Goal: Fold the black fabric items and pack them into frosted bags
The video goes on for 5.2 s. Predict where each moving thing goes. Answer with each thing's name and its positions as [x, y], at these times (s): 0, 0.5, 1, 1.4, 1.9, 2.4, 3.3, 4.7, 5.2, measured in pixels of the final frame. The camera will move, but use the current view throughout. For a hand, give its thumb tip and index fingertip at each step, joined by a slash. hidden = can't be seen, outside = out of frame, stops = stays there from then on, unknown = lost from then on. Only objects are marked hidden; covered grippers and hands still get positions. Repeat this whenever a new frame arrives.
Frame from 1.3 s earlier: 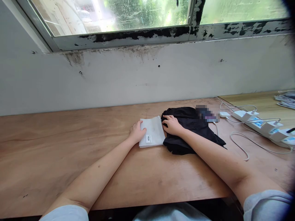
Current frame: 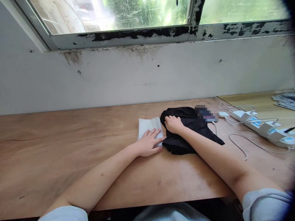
black fabric garment: [185, 130] [185, 127] [186, 135] [186, 134] [178, 138] [175, 140] [172, 141] [162, 136] [164, 129]
left hand: [163, 149]/[166, 138] [162, 148]/[166, 138] [164, 150]/[162, 131] [162, 144]/[160, 131] [161, 135]/[155, 123] [155, 148]/[159, 145] [173, 150]/[172, 145] [170, 154]/[167, 138] [161, 144]/[160, 134]
right hand: [166, 122]/[167, 121] [170, 151]/[167, 146] [169, 132]/[176, 132] [172, 129]/[176, 130] [177, 120]/[171, 113] [178, 121]/[175, 115] [155, 128]/[154, 123] [163, 114]/[164, 115] [172, 106]/[171, 107]

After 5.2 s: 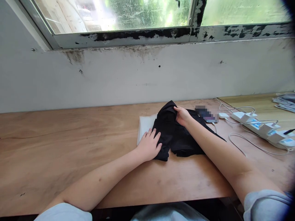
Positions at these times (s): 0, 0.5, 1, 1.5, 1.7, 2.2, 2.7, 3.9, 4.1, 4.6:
black fabric garment: [165, 129] [162, 142] [163, 136] [159, 123] [157, 120] [160, 121] [156, 118] [150, 128] stops
left hand: [161, 144]/[161, 133] [157, 140]/[158, 127] [165, 152]/[167, 139] [156, 141]/[159, 129] [151, 133]/[152, 121] [152, 135]/[156, 125] [156, 134]/[148, 118] [143, 127]/[148, 127] [147, 125]/[148, 122] [147, 127]/[147, 123]
right hand: [172, 107]/[172, 107] [167, 139]/[162, 135] [166, 134]/[169, 130] [166, 115]/[164, 114] [164, 116]/[163, 114] [167, 120]/[166, 115] [165, 119]/[163, 111] [149, 133]/[149, 123] [148, 135]/[147, 124] [151, 131]/[154, 124]

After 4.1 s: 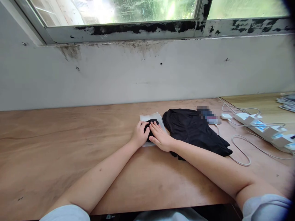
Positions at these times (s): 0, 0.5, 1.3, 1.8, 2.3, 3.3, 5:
black fabric garment: [150, 129] [152, 130] [158, 125] [170, 114] [163, 123] [165, 122] [159, 130]
frosted plastic bag with label: [149, 118] [149, 118] [149, 118] [153, 122] [156, 129] [154, 134] [157, 141]
left hand: [148, 127]/[149, 123] [148, 129]/[148, 125] [149, 131]/[151, 125] [153, 134]/[153, 129] [153, 135]/[157, 131] [158, 128]/[158, 128] [163, 127]/[165, 125]
right hand: [149, 138]/[148, 126] [153, 133]/[156, 126] [160, 124]/[161, 123] [170, 116]/[171, 115] [167, 121]/[163, 119] [166, 118]/[165, 117] [160, 132]/[161, 131]

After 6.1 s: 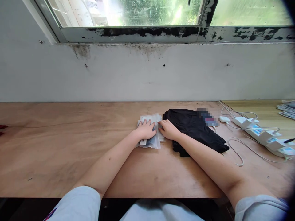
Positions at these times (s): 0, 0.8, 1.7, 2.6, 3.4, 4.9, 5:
black fabric garment: [150, 137] [150, 139] [149, 138] [149, 137] [133, 116] [128, 109] [128, 109]
frosted plastic bag with label: [150, 134] [150, 136] [149, 136] [149, 135] [132, 118] [128, 110] [127, 110]
left hand: [156, 131]/[155, 123] [157, 131]/[157, 123] [157, 131]/[157, 123] [156, 130]/[151, 121] [138, 118]/[132, 113] [134, 116]/[131, 113] [134, 116]/[132, 115]
right hand: [160, 129]/[157, 124] [161, 125]/[159, 122] [161, 138]/[162, 142] [159, 130]/[159, 127] stops

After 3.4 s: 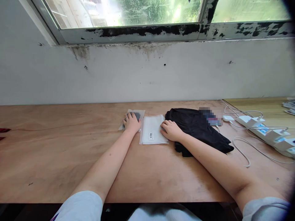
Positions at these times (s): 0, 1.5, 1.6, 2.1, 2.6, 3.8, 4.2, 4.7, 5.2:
black fabric garment: [134, 117] [129, 108] [129, 108] [129, 106] [129, 106] [127, 114] stops
black fabric garment: [195, 129] [195, 129] [195, 129] [195, 129] [195, 129] [195, 129] [195, 129] [194, 131] [190, 133]
frosted plastic bag with label: [133, 119] [130, 105] [130, 105] [130, 102] [130, 101] [128, 111] [128, 114] stops
left hand: [139, 119]/[133, 114] [135, 117]/[131, 114] [135, 117]/[133, 116] [136, 117]/[134, 115] [135, 117]/[134, 116] [138, 121]/[137, 118] [136, 122]/[138, 120] [146, 125]/[146, 120] [146, 125]/[146, 121]
right hand: [161, 131]/[161, 127] [161, 130]/[161, 127] [161, 130]/[161, 127] [160, 130]/[161, 127] [161, 130]/[160, 127] [161, 130]/[161, 128] [161, 130]/[161, 127] [171, 123]/[174, 123] [172, 120]/[175, 122]

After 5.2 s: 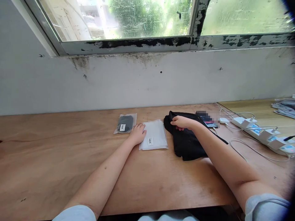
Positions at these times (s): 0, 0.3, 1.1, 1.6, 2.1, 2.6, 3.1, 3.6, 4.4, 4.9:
black fabric garment: [189, 136] [183, 135] [171, 136] [167, 132] [158, 145] [155, 143] [151, 145] [146, 147] [158, 135] [151, 136]
left hand: [145, 130]/[145, 126] [145, 131]/[146, 127] [155, 132]/[156, 129] [148, 123]/[154, 120] [142, 118]/[143, 121] [184, 160]/[184, 152] [161, 144]/[157, 151] [153, 134]/[151, 133] [163, 139]/[157, 127] [141, 121]/[144, 124]
right hand: [171, 124]/[174, 126] [166, 121]/[169, 123] [177, 129]/[171, 120] [181, 120]/[183, 116] [174, 122]/[174, 119] [160, 123]/[163, 122] [161, 113]/[163, 111] [155, 125]/[160, 127] [166, 120]/[166, 116] [162, 131]/[161, 129]

